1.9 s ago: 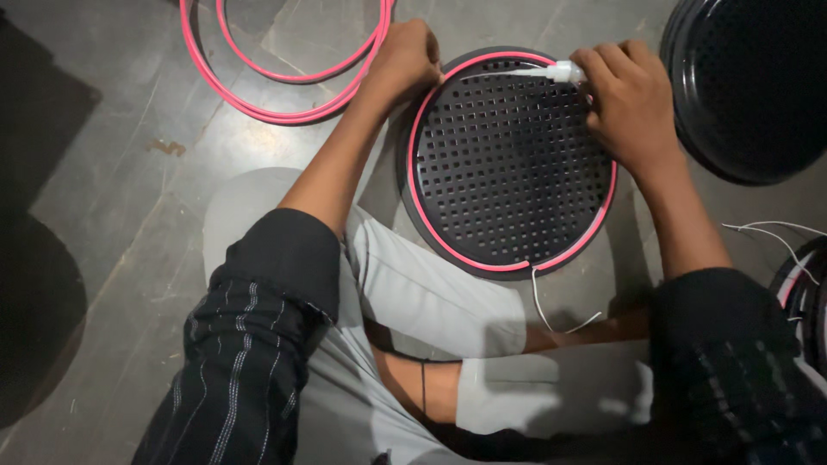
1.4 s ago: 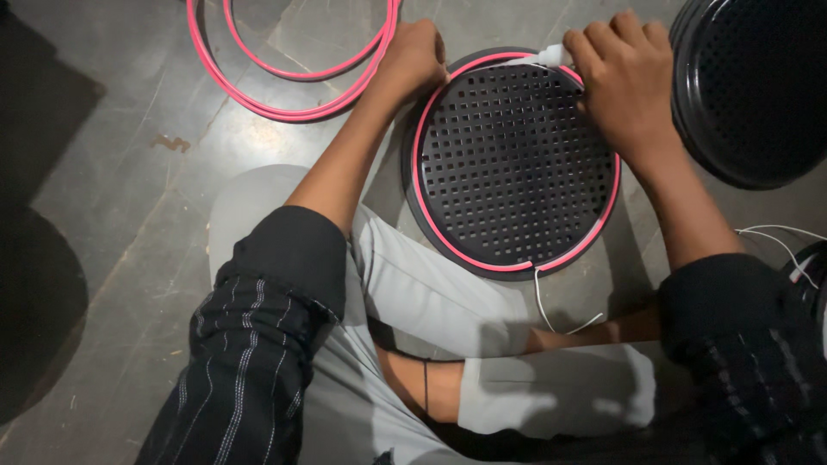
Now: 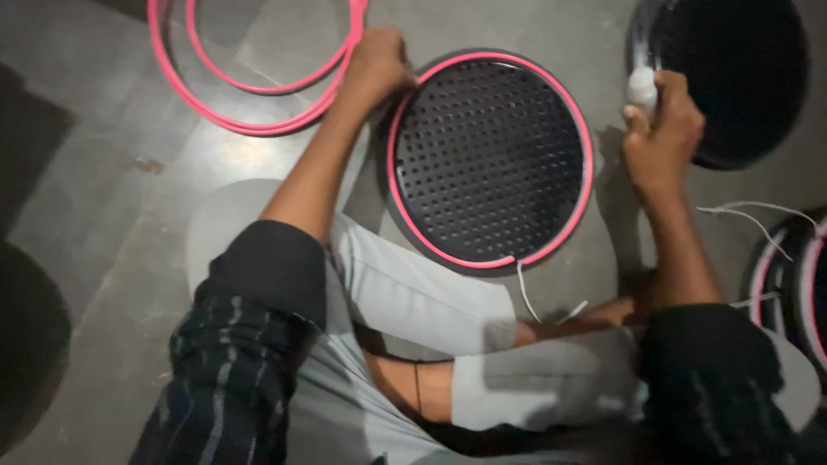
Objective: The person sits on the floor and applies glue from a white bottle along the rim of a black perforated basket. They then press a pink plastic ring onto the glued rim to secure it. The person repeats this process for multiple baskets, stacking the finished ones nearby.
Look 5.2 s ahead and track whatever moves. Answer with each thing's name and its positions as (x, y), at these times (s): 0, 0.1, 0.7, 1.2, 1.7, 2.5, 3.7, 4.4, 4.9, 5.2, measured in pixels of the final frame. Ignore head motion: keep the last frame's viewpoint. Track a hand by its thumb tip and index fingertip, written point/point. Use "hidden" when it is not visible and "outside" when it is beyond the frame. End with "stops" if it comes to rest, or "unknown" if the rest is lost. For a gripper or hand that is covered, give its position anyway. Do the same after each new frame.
white glue bottle with long nozzle: (641, 90) (651, 111) (645, 141) (645, 141) (645, 141) (567, 105) (526, 40) (619, 73) (642, 136) (640, 141)
right hand: (635, 113)/(647, 90) (634, 120)/(659, 101) (624, 155)/(655, 152) (570, 191)/(602, 194) (625, 182)/(677, 172) (568, 118)/(577, 94) (551, 49)/(546, 34) (619, 96)/(629, 74) (629, 137)/(661, 125) (620, 146)/(664, 125)

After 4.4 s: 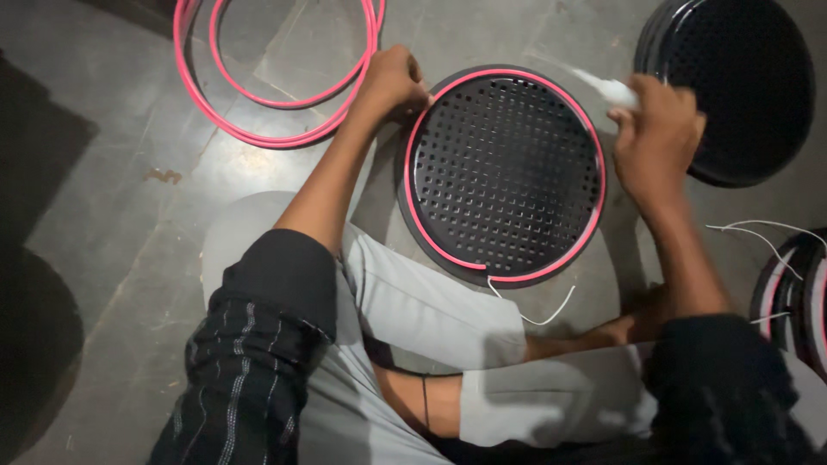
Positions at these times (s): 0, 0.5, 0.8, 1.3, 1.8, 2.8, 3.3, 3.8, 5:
white glue bottle with long nozzle: (622, 94) (644, 153) (642, 158) (650, 160) (650, 160) (559, 115) (503, 82) (512, 71) (651, 148)
left hand: (425, 102)/(413, 82) (426, 105)/(404, 90) (427, 103)/(409, 84) (434, 101)/(408, 96) (444, 89)/(420, 81) (409, 108)/(400, 85) (410, 106)/(400, 86) (411, 107)/(400, 85) (413, 106)/(400, 95)
right hand: (622, 116)/(631, 95) (631, 154)/(663, 143) (622, 163)/(666, 143) (612, 200)/(628, 201) (593, 208)/(614, 224) (562, 127)/(557, 102) (529, 86)/(514, 73) (537, 76)/(535, 68) (640, 141)/(663, 134)

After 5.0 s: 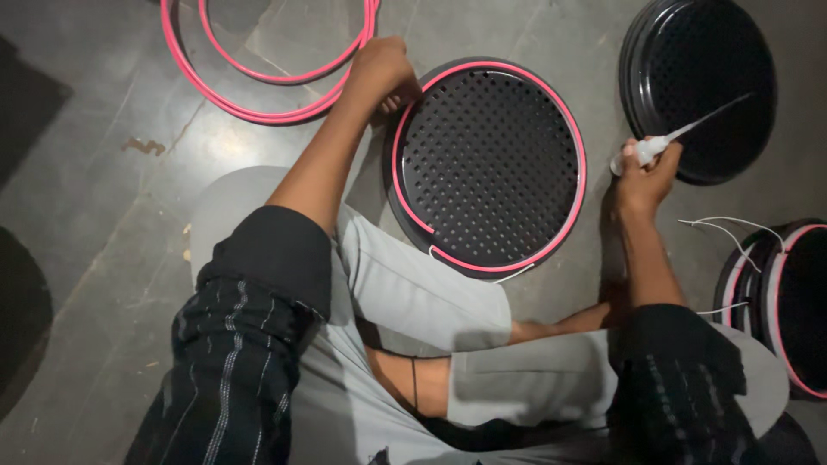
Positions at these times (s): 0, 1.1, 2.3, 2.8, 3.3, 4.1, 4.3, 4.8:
white glue bottle with long nozzle: (641, 152) (640, 171) (640, 171) (640, 171) (640, 171) (584, 125) (520, 128) (495, 83)
black perforated basket with pink ring: (488, 168) (501, 156) (497, 165) (496, 163) (495, 157) (491, 153) (491, 158) (495, 149)
left hand: (409, 96)/(397, 83) (431, 81)/(409, 53) (406, 104)/(412, 71) (408, 105)/(406, 93) (403, 108)/(401, 107) (397, 114)/(388, 119) (399, 117)/(382, 122) (407, 104)/(393, 117)
right hand: (627, 146)/(649, 140) (571, 197)/(602, 206) (407, 197)/(419, 199) (405, 199)/(424, 200) (480, 204)/(509, 211) (579, 140)/(587, 119) (534, 140)/(529, 116) (529, 81)/(515, 67)

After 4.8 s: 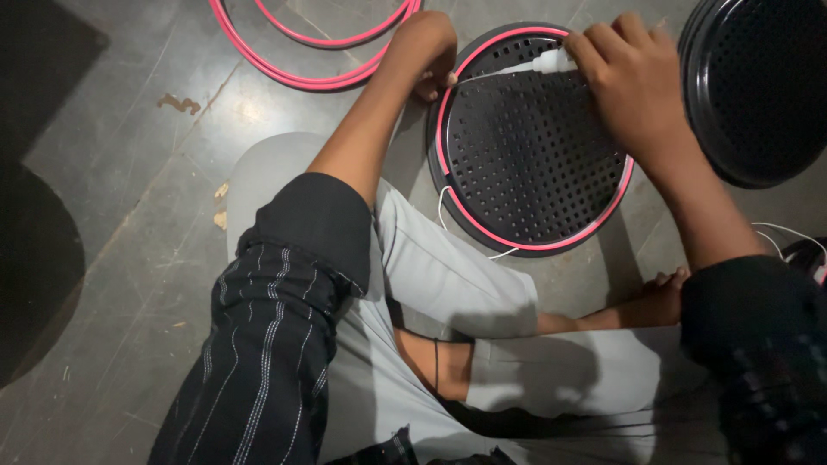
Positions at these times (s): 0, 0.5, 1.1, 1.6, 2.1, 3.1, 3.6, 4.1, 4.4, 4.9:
white glue bottle with long nozzle: (560, 61) (564, 43) (592, 48) (695, 151) (668, 180) (688, 182) stops
black perforated basket with pink ring: (534, 138) (533, 138) (531, 143) (532, 140) (527, 146) (545, 150) (546, 147) (547, 153) (554, 140) (541, 148)
left hand: (448, 83)/(433, 95) (446, 86)/(435, 96) (442, 85)/(438, 95) (448, 61)/(449, 74) (450, 58)/(449, 64) (474, 64)/(458, 37) (465, 74)/(458, 51) (454, 88)/(456, 64) (446, 96)/(448, 75) (439, 102)/(432, 85)
right hand: (591, 65)/(578, 48) (606, 48)/(597, 38) (622, 62)/(622, 52) (675, 161)/(705, 142) (645, 183)/(683, 174) (570, 203)/(602, 206) (458, 118)/(461, 119) (455, 115)/(467, 125) (469, 112)/(479, 119) (670, 198)/(707, 183)

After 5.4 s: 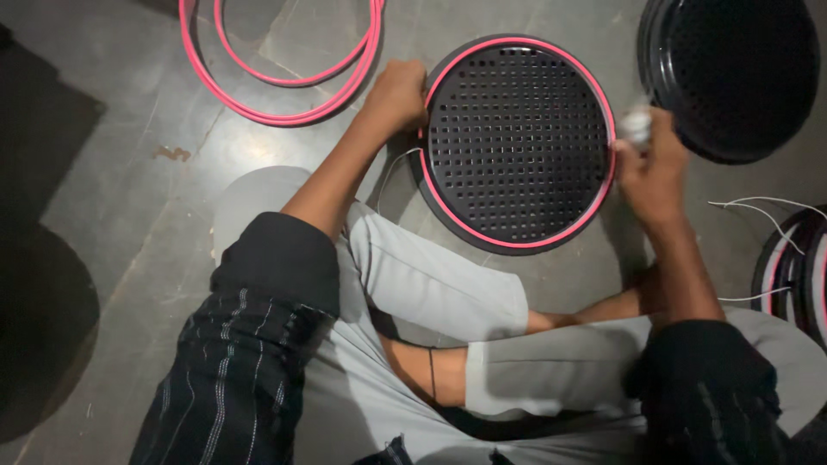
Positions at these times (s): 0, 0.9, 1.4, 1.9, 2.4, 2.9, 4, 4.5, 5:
white glue bottle with long nozzle: (634, 129) (525, 118) (510, 98) (503, 70) (517, 51) (648, 79) (674, 166) (682, 169) (682, 169)
left hand: (418, 107)/(414, 94) (426, 115)/(415, 94) (425, 111)/(414, 96) (424, 113)/(411, 97) (422, 111)/(412, 95) (423, 110)/(407, 89) (415, 123)/(407, 109) (416, 117)/(405, 111) (415, 124)/(401, 114)
right hand: (621, 146)/(634, 120) (546, 152)/(527, 105) (529, 97)/(523, 85) (525, 71)/(519, 58) (544, 54)/(537, 47) (649, 117)/(658, 86) (659, 173)/(697, 162) (505, 175)/(503, 157) (443, 165)/(417, 132)

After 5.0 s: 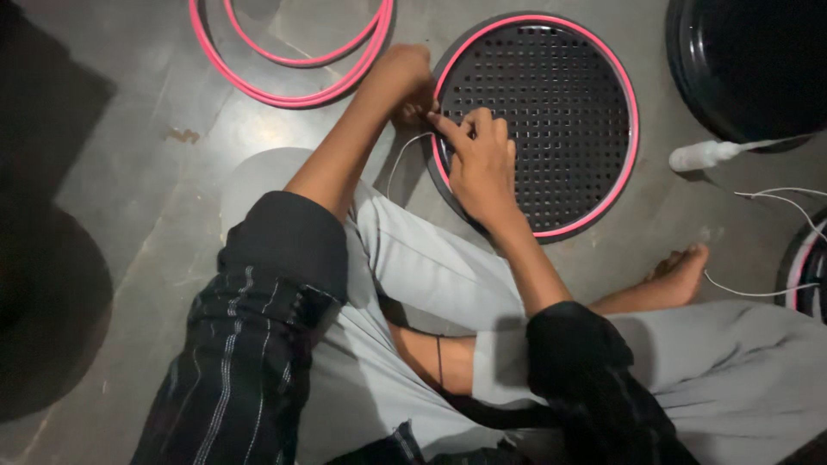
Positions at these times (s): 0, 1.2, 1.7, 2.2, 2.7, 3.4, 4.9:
white glue bottle with long nozzle: (700, 155) (700, 155) (700, 155) (700, 155) (700, 155) (730, 114) (667, 133)
black perforated basket with pink ring: (532, 127) (541, 136) (546, 135) (567, 114) (549, 53) (569, 55) (549, 76)
left hand: (429, 110)/(414, 99) (438, 118)/(426, 102) (433, 85)/(437, 90) (483, 30)/(470, 56) outside outside/(493, 2) outside/(481, 4)
right hand: (459, 154)/(433, 119) (617, 183)/(648, 172) (619, 178)/(650, 184) (634, 176)/(643, 185) (685, 168)/(706, 176) (707, 128)/(739, 112) (712, 147)/(700, 100)

